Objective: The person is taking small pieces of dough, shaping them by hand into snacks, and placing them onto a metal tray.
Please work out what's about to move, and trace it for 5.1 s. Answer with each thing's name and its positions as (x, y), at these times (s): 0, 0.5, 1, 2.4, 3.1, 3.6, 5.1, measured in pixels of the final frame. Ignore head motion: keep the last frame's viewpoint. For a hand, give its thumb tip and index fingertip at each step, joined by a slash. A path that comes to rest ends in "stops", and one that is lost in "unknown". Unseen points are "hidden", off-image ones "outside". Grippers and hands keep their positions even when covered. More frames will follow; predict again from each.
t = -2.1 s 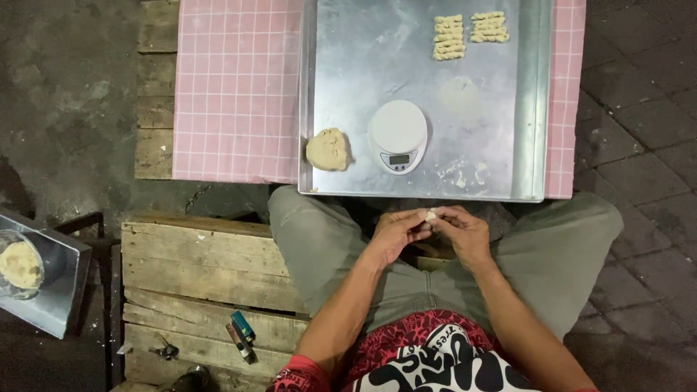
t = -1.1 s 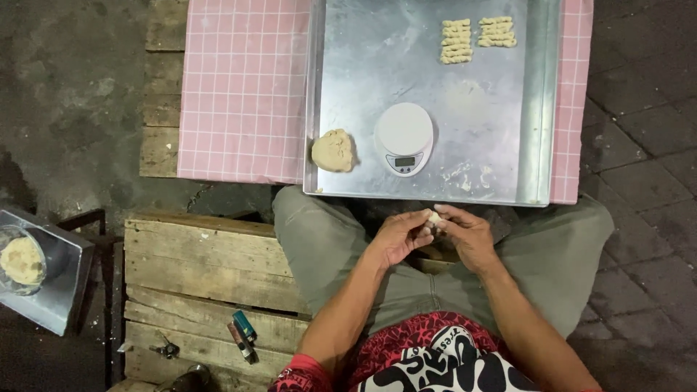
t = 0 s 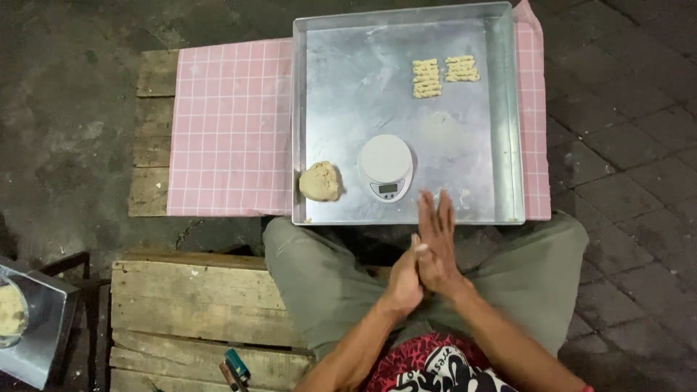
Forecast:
small dough piece: (419, 253) (409, 272) (438, 224) hidden hidden hidden hidden
left hand: (417, 254)/(424, 241) (414, 220)/(428, 216) (431, 218)/(437, 217) (494, 128)/(473, 92) (500, 139)/(480, 104) (505, 109)/(483, 73) (504, 157)/(491, 121)
right hand: (414, 255)/(413, 203) (404, 268)/(403, 216) (466, 210)/(463, 178) (512, 153)/(542, 145) stops

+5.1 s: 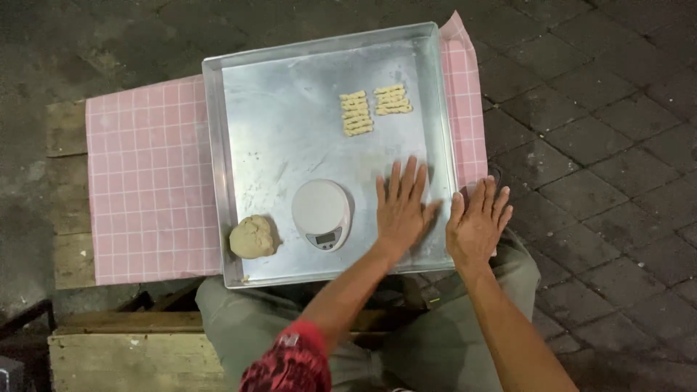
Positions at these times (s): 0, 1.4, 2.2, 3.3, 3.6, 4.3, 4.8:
small dough piece: hidden (406, 212) (390, 273) (377, 280) stops
left hand: (443, 197)/(425, 160) (400, 213)/(396, 215) (378, 283)/(380, 280) (364, 290)/(367, 281) (373, 286)/(374, 277) (370, 282)/(361, 267) (367, 282)/(363, 272)
right hand: (456, 197)/(482, 183) (446, 234)/(447, 229) (395, 280)/(399, 272) (380, 290)/(385, 279) (375, 291)/(381, 278) (372, 293)/(380, 280) (379, 289)/(383, 277)

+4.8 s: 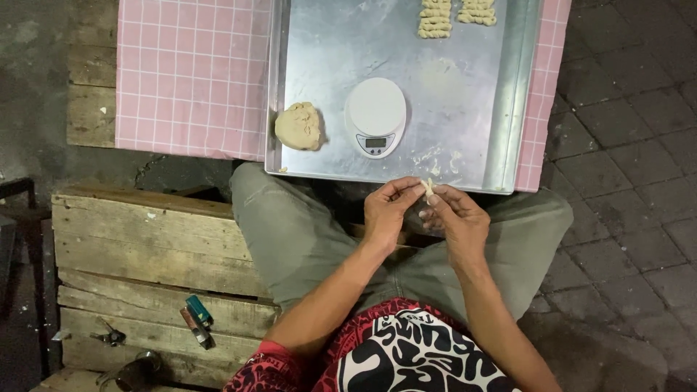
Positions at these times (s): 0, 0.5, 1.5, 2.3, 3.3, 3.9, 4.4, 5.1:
small dough piece: (428, 189) (425, 191) (427, 194) (439, 112) (427, 41) stops
left hand: (423, 187)/(418, 178) (424, 184)/(423, 184) (416, 186)/(413, 178) (403, 177)/(406, 173) (399, 175)/(406, 177) (397, 177)/(403, 178) (317, 144)/(289, 126) (311, 148)/(296, 136)
right hand: (432, 197)/(436, 188) (428, 197)/(435, 184) (425, 202)/(430, 191) (440, 113)/(448, 106) (425, 46)/(435, 39) (443, 62)/(447, 50) (441, 158)/(452, 148) (444, 159)/(454, 151)

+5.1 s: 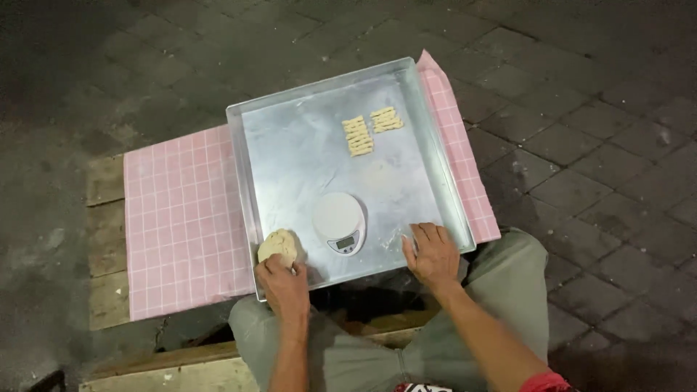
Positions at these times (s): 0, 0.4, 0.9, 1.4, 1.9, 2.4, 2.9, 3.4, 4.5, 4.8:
small dough piece: hidden hidden (287, 271) (325, 230) (358, 239) (395, 289) (388, 288) (388, 293) (391, 285) (391, 287)
left hand: (294, 267)/(278, 261) (289, 269)/(282, 259) (290, 271)/(285, 266) (324, 231)/(319, 227) (356, 245)/(354, 240) (394, 295)/(391, 289) (389, 289)/(386, 285) (384, 287)/(387, 292) (383, 286)/(383, 284) (383, 282)/(390, 291)
right hand: (405, 240)/(411, 230) (406, 241)/(412, 231) (406, 242)/(412, 233) (404, 243)/(413, 235) (399, 255)/(407, 239) (401, 286)/(401, 283) (397, 290)/(391, 285) (393, 295)/(389, 285) (399, 289)/(395, 276) (395, 291)/(395, 281)

